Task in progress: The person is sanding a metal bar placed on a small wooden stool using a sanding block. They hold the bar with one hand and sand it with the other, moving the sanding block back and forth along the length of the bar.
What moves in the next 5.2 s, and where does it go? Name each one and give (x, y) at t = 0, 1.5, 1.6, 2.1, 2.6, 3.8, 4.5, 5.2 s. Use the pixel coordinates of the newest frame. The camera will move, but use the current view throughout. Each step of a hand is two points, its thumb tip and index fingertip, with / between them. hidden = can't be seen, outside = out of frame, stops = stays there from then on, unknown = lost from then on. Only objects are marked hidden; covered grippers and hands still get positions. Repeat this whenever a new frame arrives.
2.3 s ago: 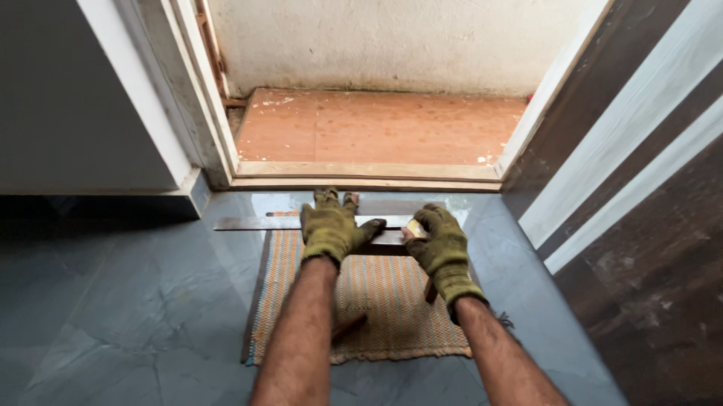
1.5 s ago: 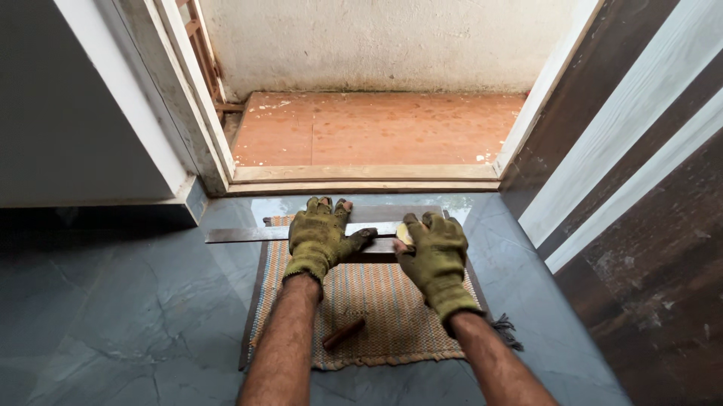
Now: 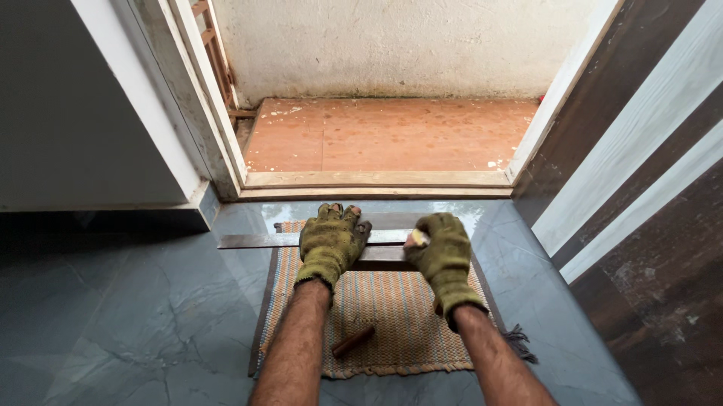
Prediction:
small yellow sanding block: (417, 238) (414, 241) (416, 238) (424, 238) (416, 240) (399, 247) (401, 247) (410, 245)
right hand: (414, 242)/(419, 227) (415, 242)/(421, 231) (413, 240)/(419, 228) (417, 237)/(425, 227) (402, 242)/(415, 231) (399, 249)/(403, 235) (405, 245)/(412, 231) (410, 247)/(412, 231)

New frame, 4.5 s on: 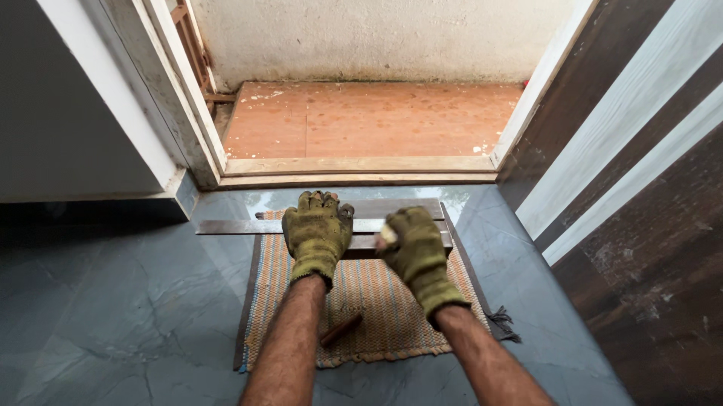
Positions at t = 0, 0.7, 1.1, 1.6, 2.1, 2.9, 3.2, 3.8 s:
small yellow sanding block: (387, 236) (396, 234) (412, 231) (404, 230) (395, 239) (407, 236) (403, 232) (402, 238)

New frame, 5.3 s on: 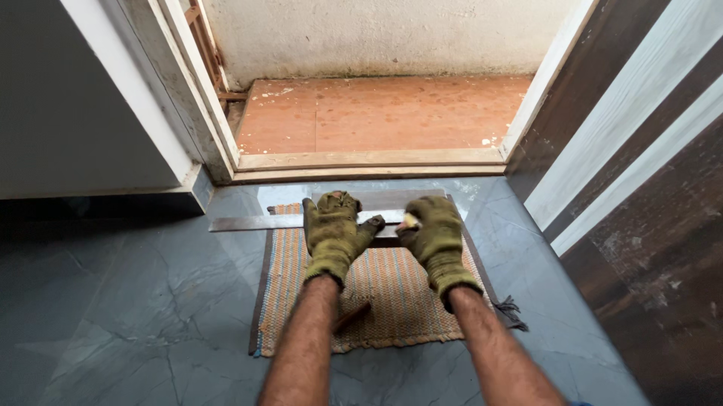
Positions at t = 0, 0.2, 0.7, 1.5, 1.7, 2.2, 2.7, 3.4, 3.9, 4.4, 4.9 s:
left hand: (386, 225)/(356, 212) (384, 221)/(355, 209) (380, 220)/(363, 199) (372, 264)/(363, 199) (371, 262)/(364, 199) (363, 258)/(365, 199) stops
right hand: (402, 227)/(404, 216) (394, 227)/(400, 213) (396, 226)/(397, 213) (405, 226)/(410, 217) (399, 223)/(403, 210) (393, 229)/(403, 206) (395, 225)/(400, 210) (401, 225)/(401, 220) (404, 226)/(409, 198) (406, 227)/(411, 214) (417, 232)/(419, 219)

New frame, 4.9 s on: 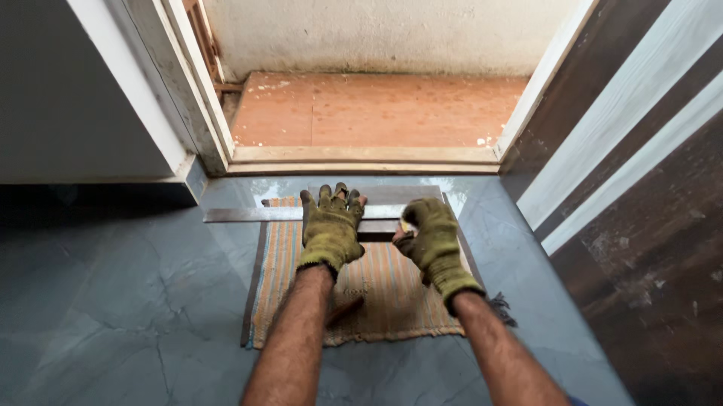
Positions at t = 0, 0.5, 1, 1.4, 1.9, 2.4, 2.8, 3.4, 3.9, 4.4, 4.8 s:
small yellow sanding block: (406, 227) (399, 226) (388, 223) (411, 214) (410, 213) (409, 214) (382, 226) (396, 223) (407, 222) (404, 217) (373, 231)
left hand: (355, 248)/(362, 194) (355, 249)/(362, 194) (353, 245)/(365, 194) (361, 251)/(365, 195) (363, 245)/(365, 194) (359, 240)/(365, 194) (358, 239)/(365, 195) (356, 238)/(365, 193) (355, 240)/(364, 194) (359, 241)/(365, 193) (360, 233)/(364, 194)
right hand: (413, 227)/(416, 214) (403, 226)/(409, 213) (396, 224)/(396, 212) (405, 221)/(410, 206) (405, 218)/(409, 205) (403, 218)/(406, 204) (384, 223)/(386, 212) (393, 227)/(405, 209) (401, 225)/(410, 211) (393, 220)/(401, 213) (372, 225)/(382, 220)

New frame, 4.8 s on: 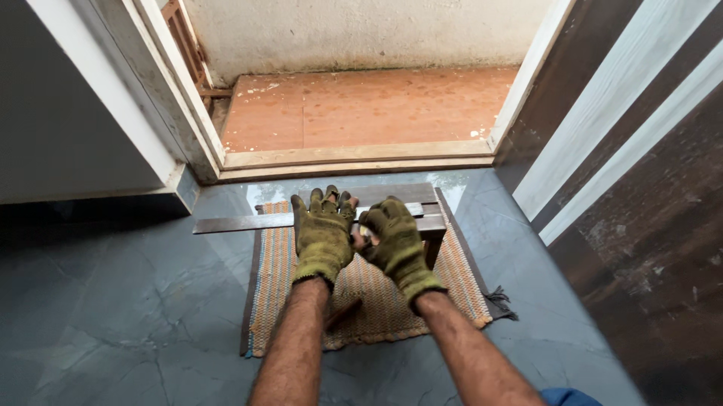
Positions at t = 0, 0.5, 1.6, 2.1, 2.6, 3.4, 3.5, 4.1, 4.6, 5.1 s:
small yellow sanding block: (363, 232) (387, 224) (405, 219) (403, 217) (404, 223) (409, 221) (411, 225) (420, 226) (425, 224) (415, 225)
left hand: (350, 235)/(352, 195) (347, 241)/(354, 196) (366, 254)/(352, 197) (372, 252)/(354, 195) (376, 254)/(356, 195) (360, 250)/(357, 195) stops
right hand: (361, 226)/(371, 220) (390, 218)/(394, 211) (400, 220)/(400, 208) (397, 218)/(396, 211) (393, 227)/(397, 210) (407, 227)/(410, 211) (408, 228)/(409, 213) (419, 224)/(421, 211) (421, 230)/(421, 213) (416, 225)/(416, 213)

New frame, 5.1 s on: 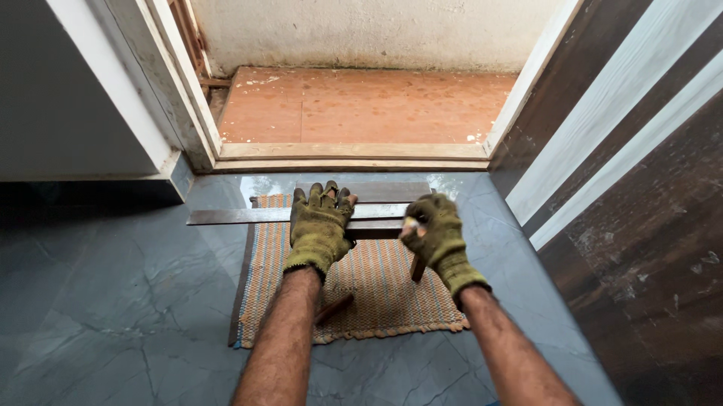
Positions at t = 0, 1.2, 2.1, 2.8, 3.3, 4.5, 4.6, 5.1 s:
small yellow sanding block: (412, 226) (401, 219) (418, 224) (393, 228) (380, 222) (387, 223) (392, 221) (398, 220)
right hand: (414, 226)/(414, 214) (398, 221)/(412, 201) (411, 228)/(417, 210) (399, 225)/(403, 215) (383, 220)/(387, 211) (382, 226)/(385, 216) (385, 222)/(390, 212) (390, 224)/(396, 216)

